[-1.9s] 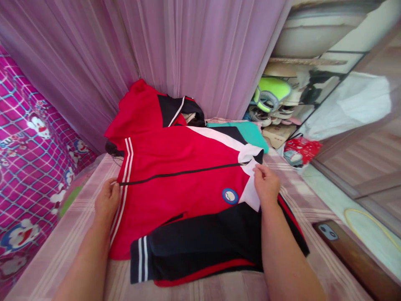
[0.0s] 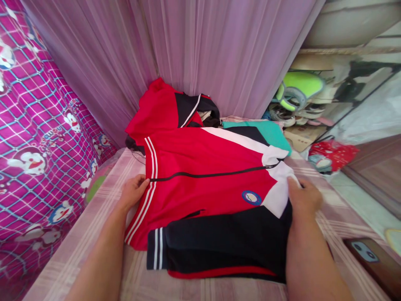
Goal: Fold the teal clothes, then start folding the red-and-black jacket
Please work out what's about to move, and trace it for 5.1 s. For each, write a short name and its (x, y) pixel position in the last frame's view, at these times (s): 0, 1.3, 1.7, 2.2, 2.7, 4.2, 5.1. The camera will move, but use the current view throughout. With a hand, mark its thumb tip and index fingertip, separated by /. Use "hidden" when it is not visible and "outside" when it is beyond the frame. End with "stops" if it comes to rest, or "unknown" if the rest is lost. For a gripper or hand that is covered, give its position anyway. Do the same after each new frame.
red-and-black zip jacket with blue badge: (214, 192) (210, 194) (207, 192) (204, 192) (210, 192) stops
left hand: (149, 179)/(149, 182) (142, 176)/(135, 174) (141, 177)/(137, 172) (139, 176)/(139, 169) (140, 176)/(139, 170) (174, 171)/(170, 160) (177, 173)/(172, 160)
right hand: (291, 179)/(294, 179) (255, 165)/(252, 163) (192, 137)/(194, 126) (191, 130)/(190, 127) (216, 179)/(216, 169) (235, 173)/(238, 166) (241, 173)/(240, 167)

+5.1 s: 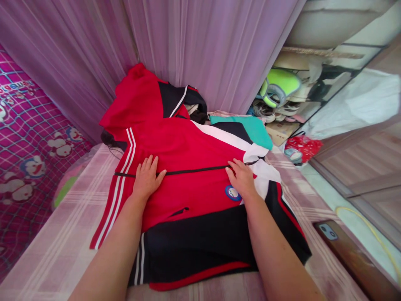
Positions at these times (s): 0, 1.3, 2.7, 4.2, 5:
red-and-black zip jacket with blue badge: (196, 188) (196, 188) (196, 185) (193, 189) (192, 196)
left hand: (163, 171)/(157, 157) (185, 205)/(182, 208) (181, 212)/(180, 216) (170, 211)/(171, 208) (111, 247)/(135, 237)
right hand: (227, 168)/(226, 163) (235, 166)/(234, 161) (198, 216)/(195, 214) (255, 168)/(252, 165) (255, 247)/(256, 252)

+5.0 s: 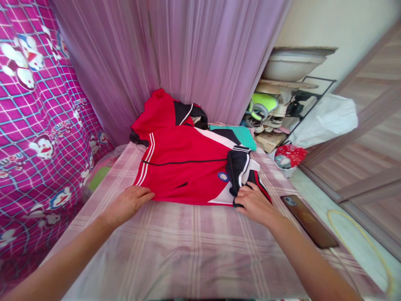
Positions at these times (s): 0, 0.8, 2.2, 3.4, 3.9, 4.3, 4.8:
left hand: (143, 198)/(157, 196) (188, 214)/(186, 201) (183, 185)/(185, 184) (186, 183)/(188, 185) (181, 191)/(186, 189) (167, 198)/(175, 193) (163, 211)/(165, 195)
right hand: (236, 206)/(237, 209) (197, 190)/(191, 185) (190, 197)/(187, 188) (191, 197)/(187, 188) (192, 196)/(191, 192) (194, 196)/(191, 192) (196, 211)/(195, 213)

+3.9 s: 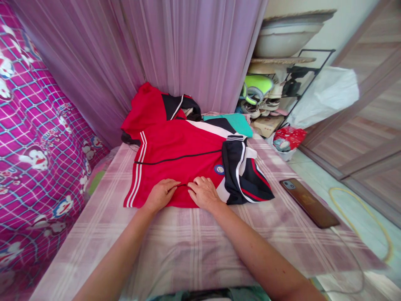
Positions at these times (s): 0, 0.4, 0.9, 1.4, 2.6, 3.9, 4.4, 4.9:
left hand: (177, 188)/(182, 185) (163, 196)/(171, 190) (161, 210)/(161, 193) (145, 211)/(147, 209) (164, 203)/(167, 194) (133, 194)/(129, 191) (138, 194)/(135, 194) (143, 197)/(136, 203)
right hand: (189, 191)/(188, 187) (191, 191)/(187, 187) (194, 206)/(193, 208) (196, 204)/(199, 209) (189, 181)/(183, 180) (204, 208)/(204, 204) (210, 193)/(211, 198) (209, 192)/(216, 198)

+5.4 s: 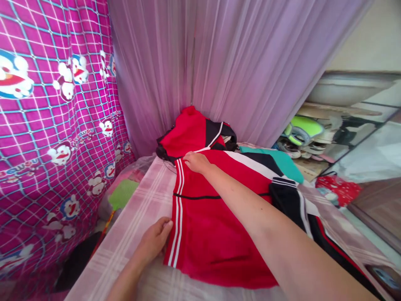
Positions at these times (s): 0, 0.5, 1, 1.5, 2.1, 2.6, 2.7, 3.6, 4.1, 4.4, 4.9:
red-and-black zip jacket with blue badge: (232, 217) (231, 215) (239, 216) (242, 217) (263, 223) (243, 217) (248, 218) (233, 216) (231, 214) stops
left hand: (175, 221)/(175, 226) (176, 225)/(176, 219) (179, 225)/(178, 231) (181, 225)/(175, 229) (231, 211)/(227, 216) (194, 218)/(194, 223) (216, 217)/(214, 226) (161, 230)/(156, 232) (193, 199)/(189, 187) stops
right hand: (186, 162)/(183, 162) (190, 153)/(189, 155) (204, 149)/(206, 142) (219, 147)/(213, 145) (274, 104)/(265, 103) (238, 133)/(233, 131) (250, 124)/(245, 122) (185, 163)/(184, 150) (235, 182)/(233, 176) (263, 176)/(268, 169) (238, 160)/(236, 157)

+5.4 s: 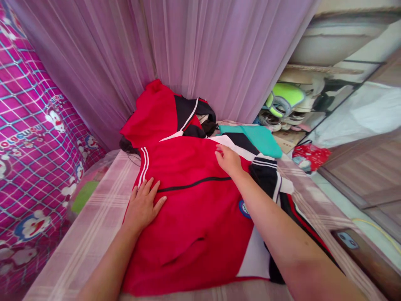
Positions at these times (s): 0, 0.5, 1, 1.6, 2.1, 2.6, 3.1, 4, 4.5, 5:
red-and-black zip jacket with blue badge: (206, 203) (208, 202) (208, 202) (209, 194) (214, 198) (213, 200) (219, 213) (218, 216) (219, 216) (222, 219)
left hand: (164, 197)/(160, 182) (164, 195)/(161, 180) (164, 193)/(160, 180) (162, 192)/(159, 179) (162, 193)/(159, 180) (163, 194)/(159, 180) (173, 269)/(169, 256) (159, 297)/(159, 283) (162, 292)/(160, 289) outside
right hand: (216, 155)/(214, 147) (267, 194)/(271, 186) (267, 200)/(262, 199) (285, 199)/(286, 197) (306, 202)/(303, 200) (310, 226)/(315, 213) outside/(274, 270) (311, 298)/(304, 293) outside (313, 287)/(322, 299)

